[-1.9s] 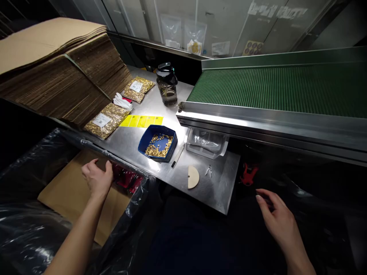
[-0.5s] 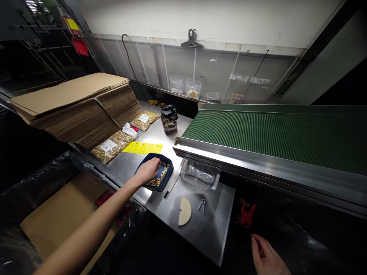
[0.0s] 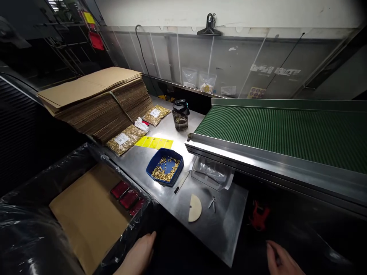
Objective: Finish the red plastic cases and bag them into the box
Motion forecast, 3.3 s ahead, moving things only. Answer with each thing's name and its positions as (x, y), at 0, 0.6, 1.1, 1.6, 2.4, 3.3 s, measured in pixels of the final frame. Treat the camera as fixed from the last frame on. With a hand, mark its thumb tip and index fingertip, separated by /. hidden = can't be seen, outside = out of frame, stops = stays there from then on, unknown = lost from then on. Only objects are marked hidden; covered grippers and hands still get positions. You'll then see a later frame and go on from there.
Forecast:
left hand: (149, 249)/(158, 237) (173, 238)/(170, 243) (166, 168)/(165, 165) (166, 169)/(164, 166) (169, 163)/(165, 164) (161, 254)/(165, 257)

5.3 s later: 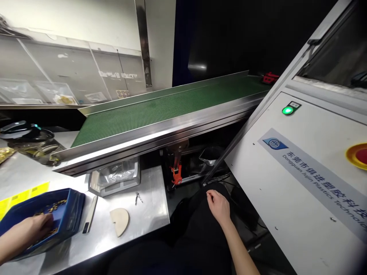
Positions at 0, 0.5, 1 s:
right hand: (210, 194)/(207, 195) (212, 194)/(209, 195) (202, 190)/(201, 191)

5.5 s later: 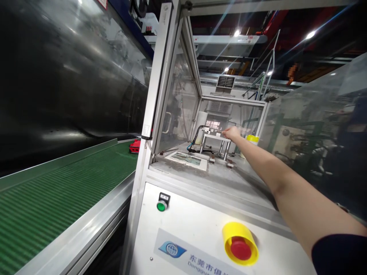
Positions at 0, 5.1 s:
red plastic case with black trim: (135, 146) (108, 162)
right hand: (221, 131)/(223, 130) (97, 163)/(112, 155)

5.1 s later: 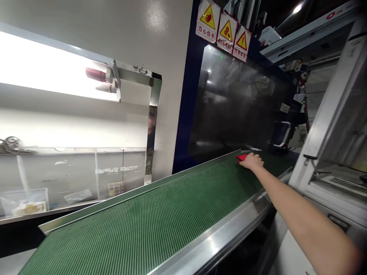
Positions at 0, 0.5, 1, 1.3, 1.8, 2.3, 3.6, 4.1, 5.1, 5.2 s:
red plastic case with black trim: (243, 158) outside hidden hidden hidden hidden hidden hidden hidden hidden
right hand: (241, 157)/(247, 154) outside unknown

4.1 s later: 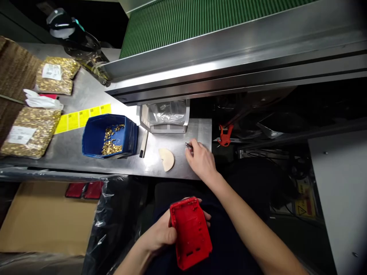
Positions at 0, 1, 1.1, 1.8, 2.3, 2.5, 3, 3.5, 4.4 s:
red plastic case with black trim: (190, 232) (201, 226) (202, 228) (206, 225) (203, 222) (197, 214) (179, 199) (171, 196) (173, 197)
small metal clippers: (189, 146) (198, 207) (198, 208) (205, 202) (204, 187) (202, 154) (192, 151) stops
left hand: (172, 236)/(200, 203) (211, 234)/(212, 218) (212, 236)/(214, 218) (207, 224)/(215, 208) (200, 216)/(208, 204) (195, 207)/(201, 200) (179, 193)/(178, 177) (157, 175)/(171, 168) (162, 183)/(170, 170)
right hand: (189, 151)/(189, 149) (203, 214)/(198, 208) (204, 215)/(199, 209) (211, 207)/(209, 203) (208, 191)/(206, 186) (201, 158)/(201, 154) (196, 183)/(193, 182) (176, 215)/(175, 218) (177, 216)/(179, 221)

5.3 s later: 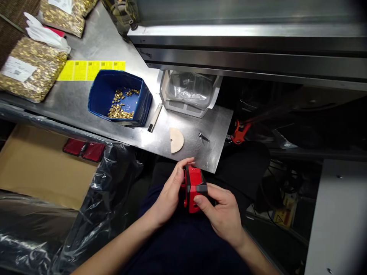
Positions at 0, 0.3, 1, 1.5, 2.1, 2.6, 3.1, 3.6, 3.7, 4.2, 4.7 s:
red plastic case with black trim: (195, 188) (197, 186) (203, 188) (206, 186) (203, 184) (201, 188) (204, 194) (201, 189) (202, 188) (213, 183) (164, 194)
left hand: (182, 168)/(195, 162) (198, 187)/(195, 158) (186, 163)/(198, 158) (206, 190)/(204, 160) (198, 169)/(205, 165) (196, 166)/(204, 164) (204, 177)/(211, 172) (200, 172)/(206, 166) (202, 177)/(205, 163) (214, 209)/(201, 155) (148, 173)/(167, 166)
right hand: (193, 197)/(189, 198) (196, 196)/(191, 194) (203, 194)/(199, 198) (206, 193)/(201, 196) (204, 202)/(200, 189) (201, 199)/(200, 204) (203, 189)/(200, 191) (204, 183)/(196, 178) (206, 181)/(198, 176) (221, 176)/(214, 173) (190, 155)/(190, 155)

